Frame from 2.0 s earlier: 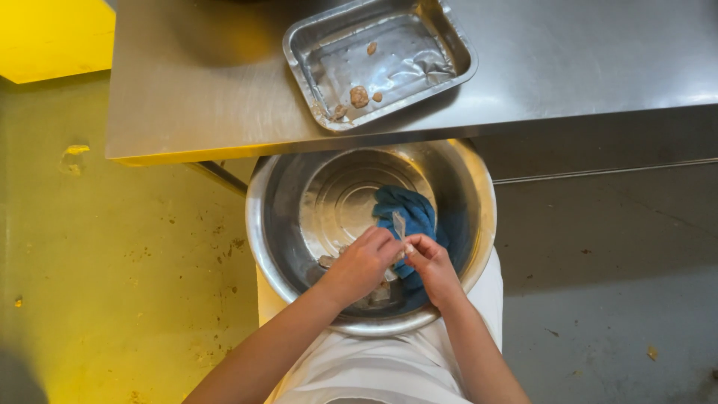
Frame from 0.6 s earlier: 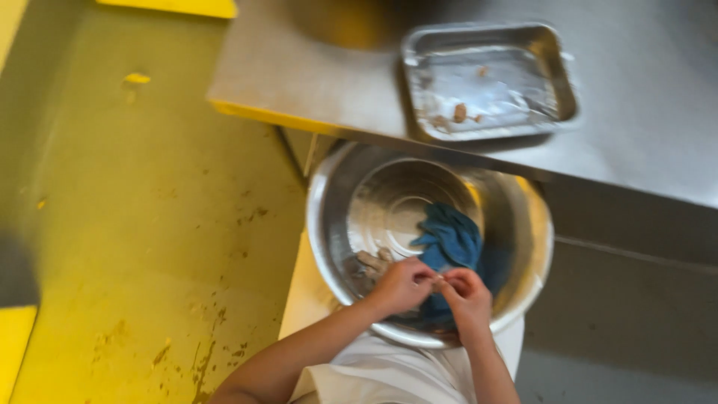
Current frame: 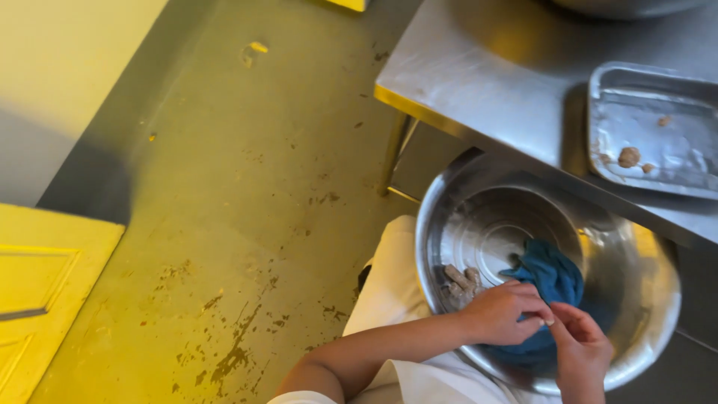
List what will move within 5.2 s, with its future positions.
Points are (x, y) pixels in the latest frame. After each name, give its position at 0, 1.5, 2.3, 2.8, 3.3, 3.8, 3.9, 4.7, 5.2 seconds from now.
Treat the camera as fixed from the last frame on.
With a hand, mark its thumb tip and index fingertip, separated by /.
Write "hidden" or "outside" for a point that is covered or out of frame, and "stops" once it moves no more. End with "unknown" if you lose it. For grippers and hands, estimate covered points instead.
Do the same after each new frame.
blue cloth: (547, 278) (537, 278) (613, 275) (637, 263) stops
small sausage in clear casing: (550, 322) (564, 347) (546, 318) hidden hidden hidden hidden hidden hidden
small sausage in clear casing: hidden hidden hidden hidden (517, 311) (555, 309) (554, 311) (590, 306) (675, 340)
left hand: (541, 321)/(549, 321) (532, 310)/(537, 306) (567, 251)/(568, 261) (583, 236)/(591, 214) (521, 303)/(523, 302) (582, 254)/(580, 258) (569, 248)/(568, 250) (587, 307)/(589, 302) (596, 169)/(670, 143)
right hand: (548, 314)/(557, 305) (591, 335)/(582, 332) (540, 303)/(533, 291) (502, 310)/(507, 294) (528, 300)/(525, 292) (585, 282)/(572, 283) (585, 293)/(573, 292) (588, 308)/(586, 317) (680, 338)/(652, 335)

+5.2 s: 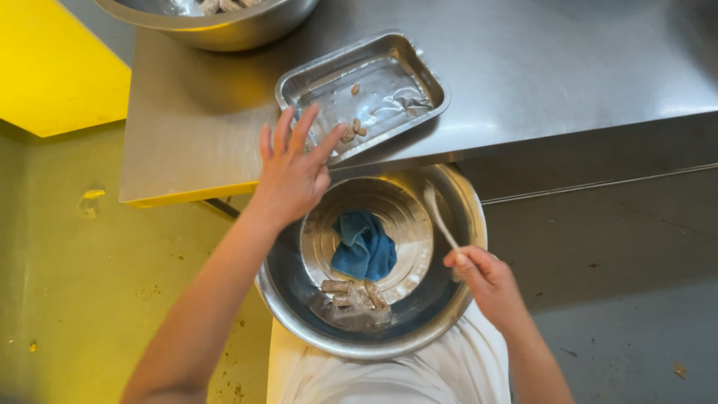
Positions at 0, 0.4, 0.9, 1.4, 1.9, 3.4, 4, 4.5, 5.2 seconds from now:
blue cloth: (363, 246) (363, 246) (363, 246) (363, 246) (363, 246) (363, 246) (363, 246) (363, 246) (386, 264)
small sausage in clear casing: (460, 260) (384, 254) (376, 283) (379, 276) (382, 271) (390, 262) (375, 289) (379, 287) (417, 273)
left hand: (322, 169)/(342, 126) (386, 266)/(396, 273) (336, 235)/(335, 234) (317, 232)/(318, 227) (373, 259)/(380, 256) (303, 203)/(315, 181) (385, 288)/(382, 288) (377, 284)/(378, 286) (407, 271)/(400, 246)
right hand: (459, 257)/(447, 265) (391, 255)/(389, 254) (385, 273)/(384, 273) (393, 265)/(391, 264) (399, 262)/(396, 261) (405, 259)/(401, 254) (389, 280)/(389, 269) (392, 284)/(383, 277) (416, 261)/(408, 260)

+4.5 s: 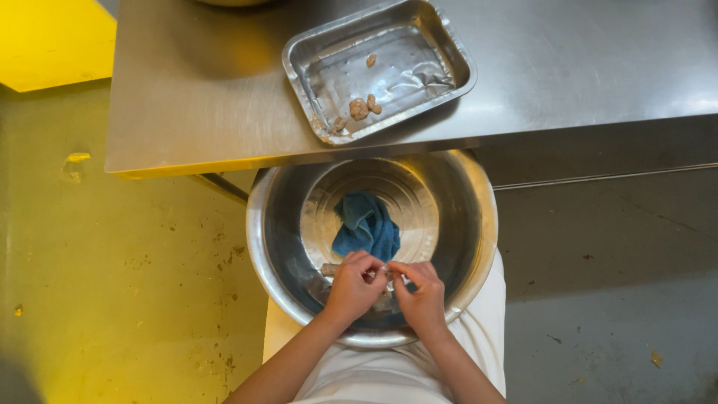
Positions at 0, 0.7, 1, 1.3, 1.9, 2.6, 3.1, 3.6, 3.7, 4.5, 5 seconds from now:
blue cloth: (366, 227) (405, 260) (384, 258) (381, 237) stops
small sausage in clear casing: (384, 276) (422, 261) (404, 268) (429, 231) (318, 5) stops
small sausage in clear casing: hidden hidden hidden hidden (373, 284) (385, 289) (402, 287) (442, 261) (474, 260) (385, 230) (390, 253)
left hand: (381, 272)/(382, 274) (414, 260)/(408, 234) (394, 227)/(392, 227) (425, 250)/(415, 202) (343, 274)/(350, 249) (380, 216)/(391, 240) (394, 271)/(410, 248) (416, 254)/(416, 244) (400, 207)/(399, 202) (396, 252)/(403, 263) (395, 230)/(399, 217)
right hand: (397, 273)/(388, 266) (422, 249)/(414, 248) (407, 259)/(398, 257) (442, 225)/(430, 213) (383, 283)/(381, 283) (387, 256)/(382, 267) (395, 256)/(390, 266) (441, 254)/(435, 266) (478, 258)/(471, 279) (411, 224)/(407, 221) (409, 244)/(407, 239)

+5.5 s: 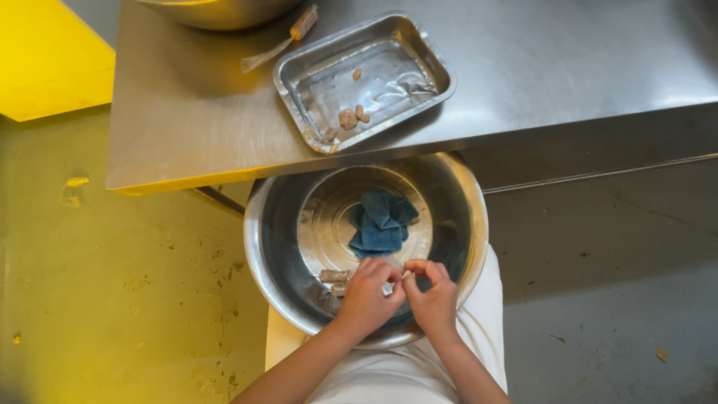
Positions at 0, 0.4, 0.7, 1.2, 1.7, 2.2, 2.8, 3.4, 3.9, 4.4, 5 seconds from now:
blue cloth: (380, 222) (380, 222) (380, 222) (407, 229) (391, 194) (414, 263) (430, 223) (430, 223) (423, 220) (417, 247) (417, 247)
small sausage in clear casing: (395, 283) (391, 283) (417, 277) (435, 277) (433, 295) (429, 282) (469, 233) (418, 275) hidden hidden hidden
small sausage in clear casing: hidden hidden hidden hidden hidden hidden hidden (332, 273) (332, 273) (383, 273) (385, 290)
left hand: (398, 283)/(396, 285) (392, 283)/(392, 282) (414, 248)/(409, 247) (421, 247)/(418, 232) (368, 133)/(368, 128) (427, 256)/(430, 251) (423, 227)/(427, 221) (417, 290)/(420, 264) (368, 149)/(356, 84) (387, 255)/(390, 256) (353, 206)/(352, 211)
right hand: (410, 276)/(406, 267) (403, 286)/(400, 280) (416, 262)/(406, 261) (436, 253)/(424, 257) (434, 277)/(425, 279) (429, 264)/(421, 263) (482, 220)/(470, 220) (430, 261)/(423, 254) (408, 249)/(405, 222) (395, 260)/(383, 252) (385, 273)/(380, 286)

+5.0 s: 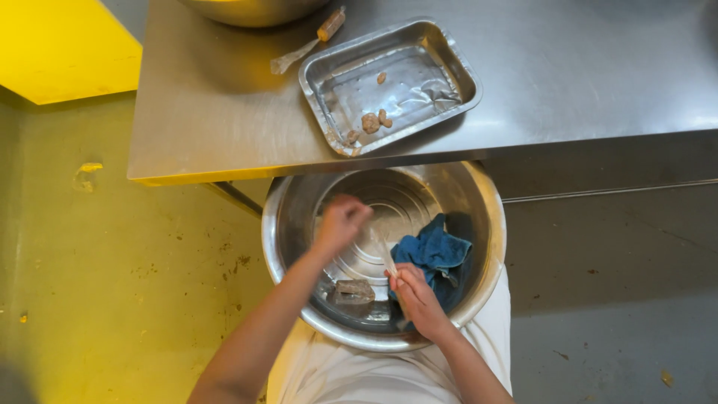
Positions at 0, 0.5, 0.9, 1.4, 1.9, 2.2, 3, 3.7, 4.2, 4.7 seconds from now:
small sausage in clear casing: (401, 296) (411, 294) (412, 290) (410, 291) (409, 280) (413, 291) (405, 304) (427, 275) outside (614, 302)
left hand: (370, 210)/(368, 214) (327, 209)/(330, 205) (333, 222)/(328, 219) (336, 227)/(328, 224) (377, 250)/(383, 248) (414, 268)/(413, 271) (412, 246)/(416, 251) (417, 274)/(417, 266) (366, 136)/(373, 132) (345, 202)/(346, 168)
right hand: (400, 279)/(394, 291) (411, 295)/(404, 301) (412, 286)/(407, 296) (410, 287)/(402, 292) (429, 266)/(419, 262) (428, 262)/(420, 260) (405, 267)/(398, 274) (424, 272)/(414, 275) (709, 332)/(690, 329) (613, 306)/(600, 291)

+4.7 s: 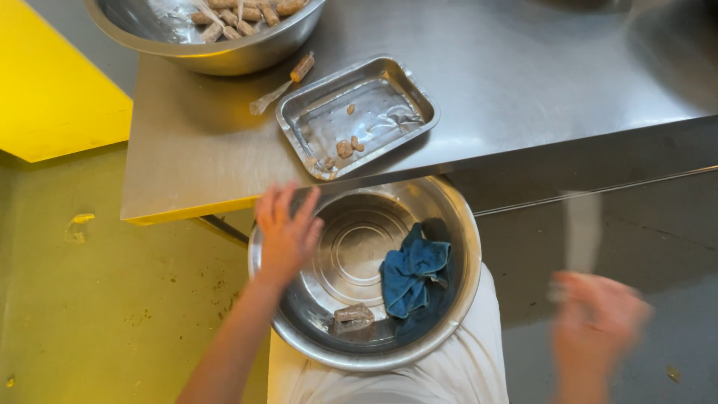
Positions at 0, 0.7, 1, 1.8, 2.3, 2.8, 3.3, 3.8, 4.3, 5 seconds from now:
blue cloth: (413, 269) (413, 269) (413, 269) (413, 269) (413, 269) (413, 269) (413, 269) (429, 274) (426, 277) (405, 265)
small sausage in clear casing: (574, 286) (413, 255) (413, 279) (389, 292) (383, 308) (383, 313) (432, 286) (441, 304) (426, 302) (423, 303)
left hand: (324, 220)/(322, 189) (392, 281)/(398, 289) (417, 279)/(425, 272) (387, 285)/(389, 273) (390, 299)/(394, 302) (386, 310)/(393, 308) (426, 254)/(428, 251) (424, 282)/(423, 273) (409, 271)/(412, 272) (399, 256)/(393, 230)
right hand: (582, 294)/(567, 281) (430, 238)/(425, 239) (402, 269)/(400, 271) (397, 286)/(395, 287) (397, 298)/(394, 294) (391, 306)/(395, 308) (431, 262)/(423, 268) (443, 288)/(434, 289) (423, 297)/(416, 302) (427, 287)/(417, 291)

